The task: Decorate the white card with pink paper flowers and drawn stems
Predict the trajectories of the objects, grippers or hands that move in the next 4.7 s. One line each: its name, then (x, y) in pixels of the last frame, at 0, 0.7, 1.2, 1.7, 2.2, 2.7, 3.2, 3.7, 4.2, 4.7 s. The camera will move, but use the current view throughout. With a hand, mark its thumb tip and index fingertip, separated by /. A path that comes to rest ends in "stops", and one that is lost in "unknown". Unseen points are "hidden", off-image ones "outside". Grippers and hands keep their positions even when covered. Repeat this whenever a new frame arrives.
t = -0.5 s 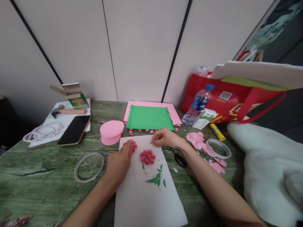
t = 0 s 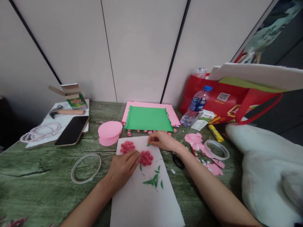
thin white tape roll: (86, 168) (86, 168) (86, 168) (88, 164) (114, 123) (141, 128) (135, 126) (138, 126) (143, 126) (142, 128)
black-handled scissors: (177, 160) (177, 160) (177, 160) (177, 160) (176, 156) (176, 153) (177, 147) (178, 141) (187, 147) (178, 146)
left hand: (138, 157)/(141, 155) (142, 163)/(146, 150) (132, 152)/(134, 144) (95, 171)/(96, 173) (112, 124)/(111, 129) (139, 123)/(145, 130) (141, 132)/(144, 126) (138, 130)/(143, 133) (139, 127)/(144, 138) (141, 131)/(144, 138)
right hand: (151, 143)/(150, 145) (150, 144)/(146, 147) (150, 143)/(145, 144) (172, 144)/(168, 144) (181, 160)/(176, 149) (183, 155)/(175, 148) (182, 147)/(175, 144) (180, 144)/(172, 137) (170, 154)/(166, 135) (165, 154)/(161, 142)

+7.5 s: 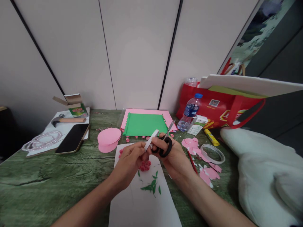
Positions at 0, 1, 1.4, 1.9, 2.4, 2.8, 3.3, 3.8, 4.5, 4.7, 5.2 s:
thin white tape roll: (151, 141) (153, 139) (128, 125) (130, 126) (132, 128) (132, 128) (132, 128) (131, 128) (141, 130) (145, 132) (147, 133)
black-handled scissors: (165, 139) (168, 137) (157, 151) (160, 151) (165, 144) (165, 144) (165, 137) (163, 138) (158, 156) stops
left hand: (147, 150)/(145, 158) (149, 145)/(153, 155) (130, 127)/(134, 132) (132, 129)/(135, 136) (135, 131)/(138, 134) (134, 131)/(138, 134) (134, 131)/(138, 135) (134, 131)/(137, 135) (138, 138)/(146, 137) (140, 140)/(149, 140) (142, 143)/(148, 136)
right hand: (154, 138)/(159, 138) (157, 133)/(162, 134) (151, 162)/(147, 156) (154, 162)/(151, 160) (157, 152)/(164, 148) (157, 151)/(164, 149) (157, 141)/(158, 136) (155, 143)/(157, 138) (156, 171)/(151, 166) (155, 170)/(152, 167) (153, 170)/(151, 169)

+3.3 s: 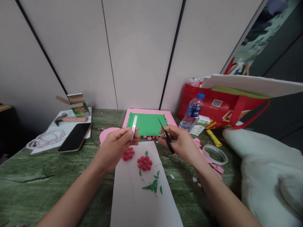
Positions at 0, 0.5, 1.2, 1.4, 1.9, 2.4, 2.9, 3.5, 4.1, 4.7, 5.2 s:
thin white tape roll: (134, 127) (134, 127) (143, 129) (147, 131) (150, 133) (149, 132) (149, 132) (148, 131) (145, 133) (142, 134) (138, 134)
black-handled scissors: (167, 137) (165, 138) (160, 156) (161, 156) (160, 157) (159, 155) (159, 155) (158, 154) (159, 154) (160, 153) (162, 158)
left hand: (136, 131)/(140, 134) (136, 131)/(140, 134) (140, 137)/(148, 136) (143, 140)/(151, 139) (144, 142)/(150, 136) (145, 141)/(144, 137) (143, 140)/(144, 139) (143, 140)/(144, 139) (143, 140)/(142, 138) (142, 140)/(140, 128) (141, 142)/(139, 130)
right hand: (159, 140)/(160, 136) (157, 143)/(159, 138) (158, 170)/(153, 166) (158, 169)/(154, 166) (155, 169)/(153, 168) (154, 166)/(152, 167) (154, 166)/(153, 167) (153, 165)/(153, 166) (151, 165)/(152, 163) (158, 160)/(153, 163) (173, 159)/(156, 170)

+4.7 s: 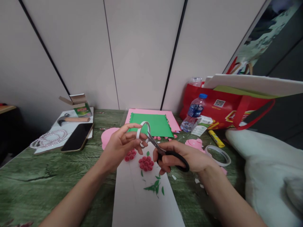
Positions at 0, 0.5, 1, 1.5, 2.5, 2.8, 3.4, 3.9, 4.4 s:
black-handled scissors: (162, 153) (165, 158) (164, 158) (163, 158) (167, 151) (167, 151) (166, 154) (164, 157) (164, 163)
left hand: (144, 140)/(142, 128) (143, 142)/(141, 131) (145, 148)/(145, 139) (144, 148)/(146, 144) (144, 148)/(146, 129) (143, 144)/(148, 128) (141, 142)/(146, 125) (138, 141)/(139, 133) (139, 148)/(142, 151)
right hand: (160, 161)/(155, 163) (175, 160)/(158, 170) (171, 157)/(154, 168) (166, 159)/(155, 170) (175, 153)/(158, 161) (175, 152)/(158, 160) (174, 156)/(157, 164) (170, 159)/(155, 168) (174, 167)/(158, 178)

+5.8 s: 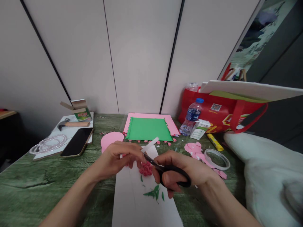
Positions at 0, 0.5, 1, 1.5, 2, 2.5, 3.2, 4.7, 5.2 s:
thin white tape roll: (150, 146) (145, 145) (144, 144) (138, 141) (143, 137) (147, 138) (146, 138) (141, 139) (146, 140)
black-handled scissors: (160, 169) (167, 159) (163, 150) (157, 168) (154, 168) (155, 167) (154, 167) (152, 172) (153, 171)
left hand: (140, 155)/(147, 166) (142, 153)/(131, 119) (136, 133)/(133, 127) (137, 134)/(133, 127) (139, 140)/(130, 121) (144, 146)/(133, 120) (144, 149)/(133, 120) (138, 141)/(129, 121) (147, 153)/(131, 121)
right hand: (157, 180)/(158, 183) (176, 173)/(161, 175) (154, 158)/(159, 153) (153, 181)/(153, 181) (158, 173)/(147, 182) (154, 173)/(148, 180) (148, 177)/(149, 179) (154, 183)/(146, 188) (150, 182)/(149, 185)

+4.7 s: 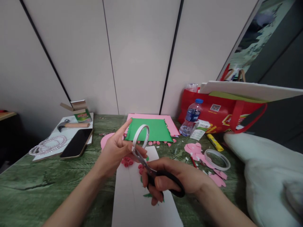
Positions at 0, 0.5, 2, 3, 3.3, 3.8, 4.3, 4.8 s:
thin white tape roll: (141, 140) (145, 141) (93, 175) (86, 174) stops
black-handled scissors: (152, 173) (153, 171) (171, 158) stops
small white tape piece: hidden hidden hidden (116, 173) (117, 177) (121, 179) (124, 174) hidden
small white tape piece: hidden hidden hidden (110, 173) (111, 178) (115, 182) (119, 178) hidden
left hand: (138, 142)/(129, 121) (147, 154)/(130, 122) (107, 164)/(92, 149) (126, 166)/(135, 143) (128, 173)/(130, 144) (132, 171)/(123, 140) (127, 164)/(118, 136) (139, 170)/(120, 142)
right hand: (154, 184)/(146, 189) (149, 183)/(148, 186) (182, 164)/(175, 159) (129, 168)/(127, 167) (122, 179)/(124, 179) (125, 177)/(128, 181) (140, 162)/(142, 166) (148, 160)/(144, 152)

